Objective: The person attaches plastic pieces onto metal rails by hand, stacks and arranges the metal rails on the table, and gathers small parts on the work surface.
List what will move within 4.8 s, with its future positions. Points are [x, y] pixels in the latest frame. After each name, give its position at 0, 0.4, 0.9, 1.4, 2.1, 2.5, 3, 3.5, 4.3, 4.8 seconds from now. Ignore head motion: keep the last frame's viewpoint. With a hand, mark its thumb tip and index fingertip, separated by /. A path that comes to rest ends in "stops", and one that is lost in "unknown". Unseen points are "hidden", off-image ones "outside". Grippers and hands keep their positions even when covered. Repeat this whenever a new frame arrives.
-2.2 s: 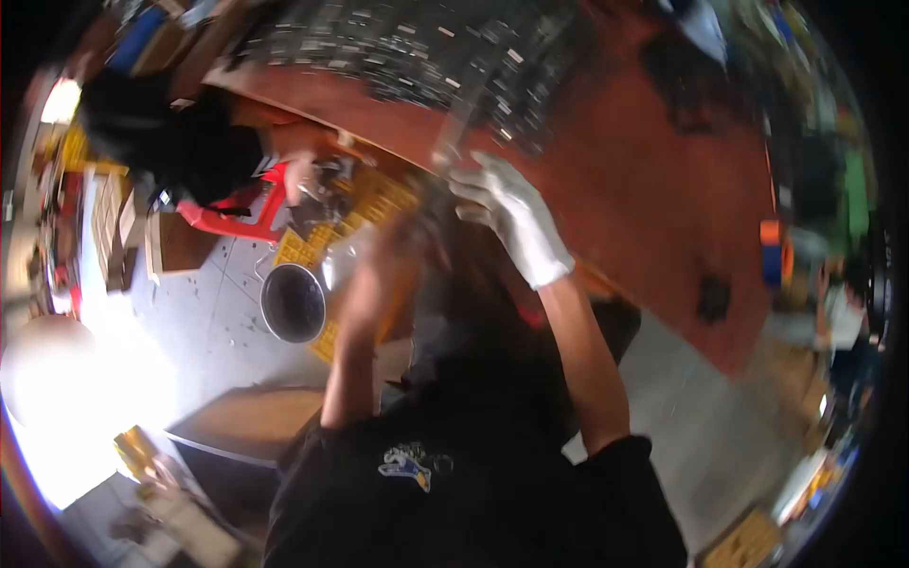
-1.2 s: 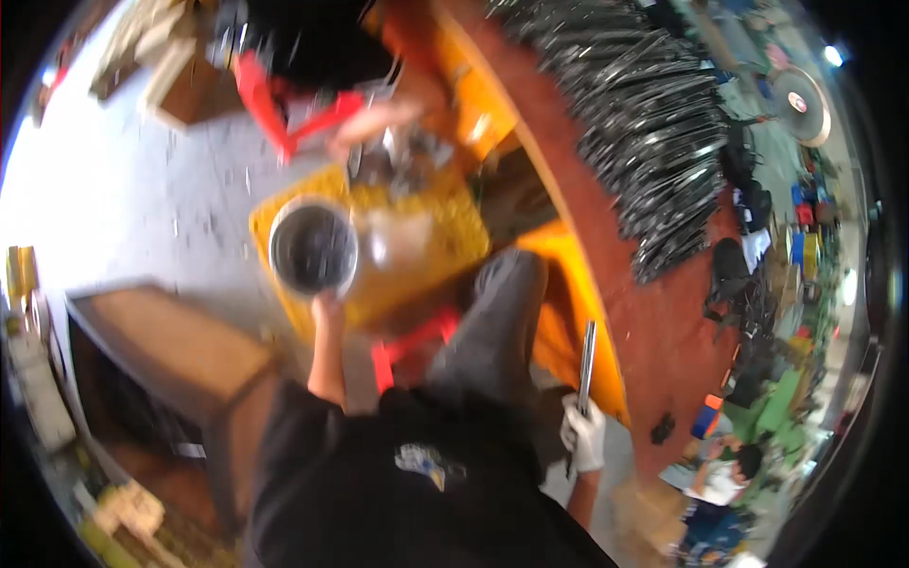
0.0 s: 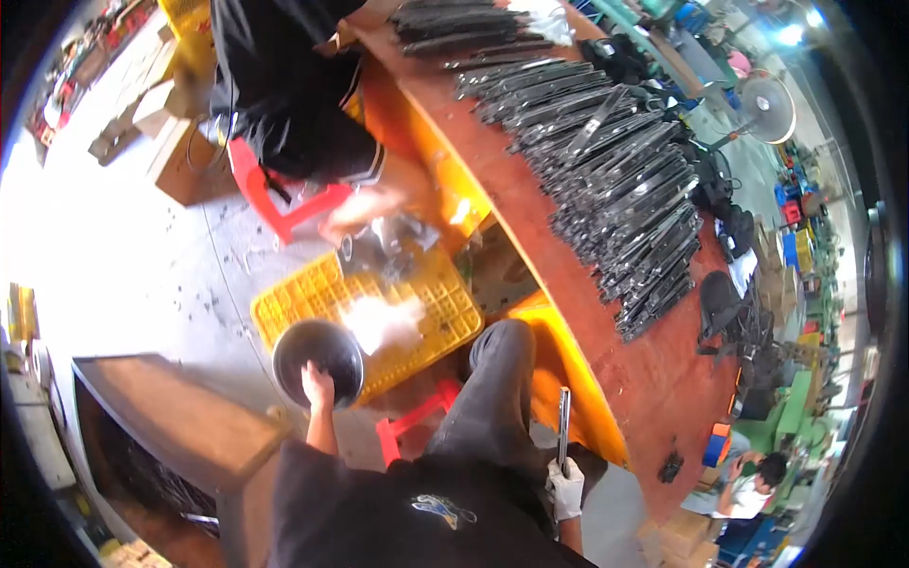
long metal slide rail: [562, 447] [585, 446] [592, 455] [588, 449] [722, 488] [710, 510] [715, 505] [712, 478] [701, 412] [574, 145]
left hand: [324, 371]/[317, 365] [318, 376]/[316, 374] [317, 376]/[312, 369] [311, 370]/[308, 370] [680, 449]/[684, 436] [689, 486]/[689, 480] [687, 479]/[685, 475] [652, 445]/[656, 433] [648, 433]/[655, 412] [542, 172]/[533, 171]
right hand: [551, 464]/[553, 468] [572, 465]/[576, 466] [577, 469]/[583, 471] [575, 468]/[580, 470] [736, 485]/[723, 495] [731, 509]/[712, 518] [732, 504]/[715, 514] [725, 472]/[709, 482] [684, 407]/[680, 422] [642, 432]/[630, 437]

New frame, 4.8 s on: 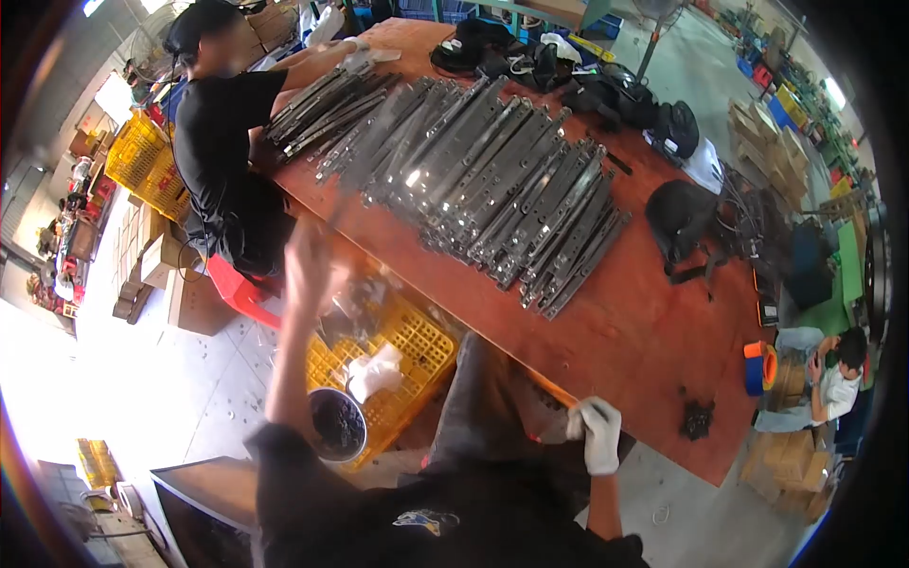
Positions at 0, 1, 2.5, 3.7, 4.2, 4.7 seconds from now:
long metal slide rail: hidden hidden [626, 442] [729, 478] [718, 482] [702, 458]
left hand: [327, 231]/[326, 232] [472, 216]/[477, 187] [369, 410]/[369, 404] [607, 430]/[617, 421] [649, 455]/[646, 449] [620, 439]/[625, 445]
right hand: [586, 407]/[575, 416] [534, 444]/[528, 443] [612, 449]/[604, 470] [759, 481]/[735, 490] [756, 471]/[726, 493] [744, 440]/[720, 464]

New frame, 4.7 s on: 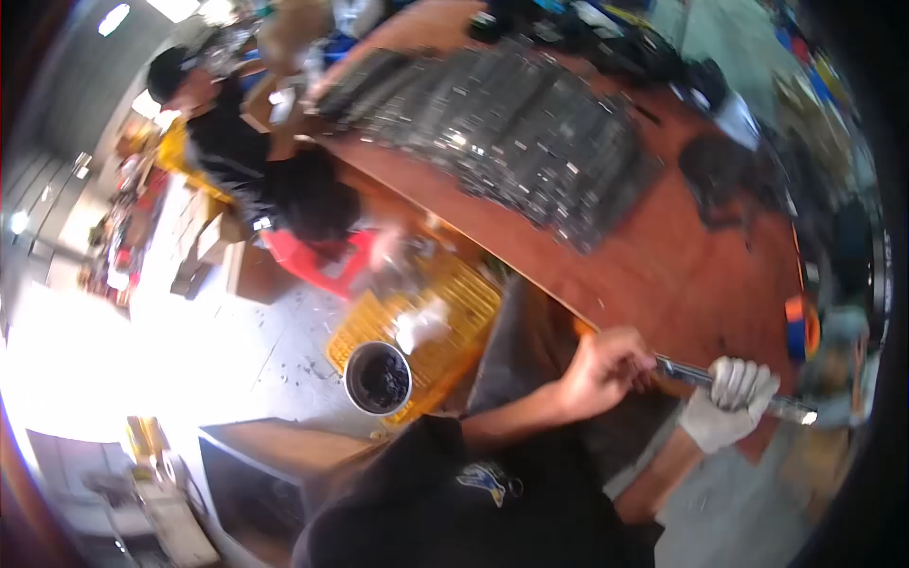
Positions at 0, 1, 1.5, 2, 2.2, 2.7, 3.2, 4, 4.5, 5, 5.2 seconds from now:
long metal slide rail: [731, 389] [646, 276] [356, 67] hidden hidden hidden hidden hidden hidden hidden hidden
left hand: [641, 359]/[645, 363] [588, 322]/[594, 306] [336, 88]/[320, 80] [461, 369]/[463, 369] [463, 374]/[465, 373] [496, 336]/[488, 324] [532, 370]/[534, 339] [732, 394]/[755, 358] [742, 393]/[763, 381] [737, 402]/[749, 390] [744, 398]/[753, 388]
right hand: [778, 375]/[752, 403] [606, 269]/[605, 277] [571, 361]/[567, 386] [586, 337]/[587, 366] [586, 352]/[582, 372] [618, 369]/[612, 382] [673, 416]/[674, 408] [762, 369]/[763, 358] [717, 459]/[716, 446] [720, 430]/[727, 413] [715, 431]/[722, 417]

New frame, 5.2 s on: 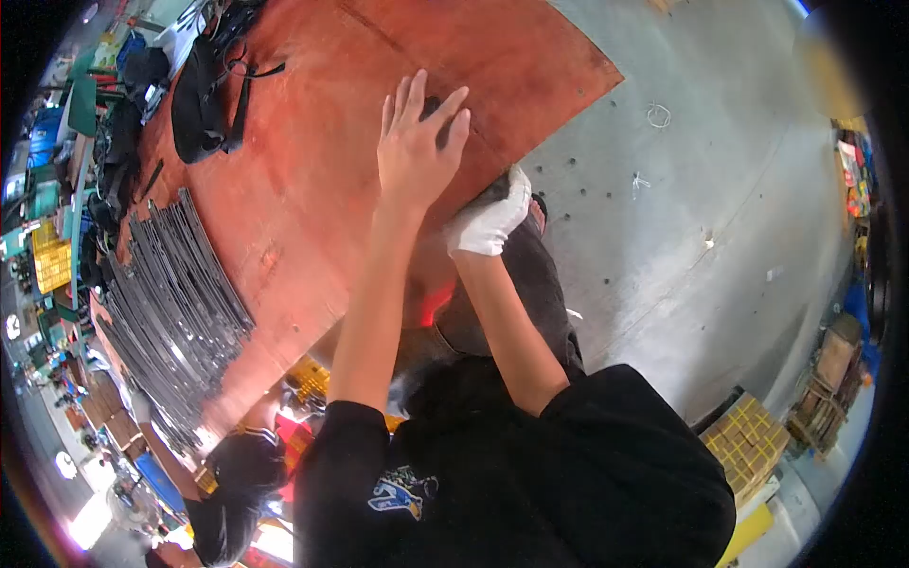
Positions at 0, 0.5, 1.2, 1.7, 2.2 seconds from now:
pile of small black plastic parts: [439, 124] [497, 154] [609, 229] [357, 458] [396, 462]
left hand: [468, 116]/[461, 90] [510, 149]/[505, 129] [601, 328]/[606, 320] [341, 466]/[340, 460] [390, 478]/[389, 472]
right hand: [518, 165]/[504, 144] [507, 162]/[493, 150] [446, 246]/[430, 242] [345, 440]/[345, 451] [360, 443]/[369, 443]

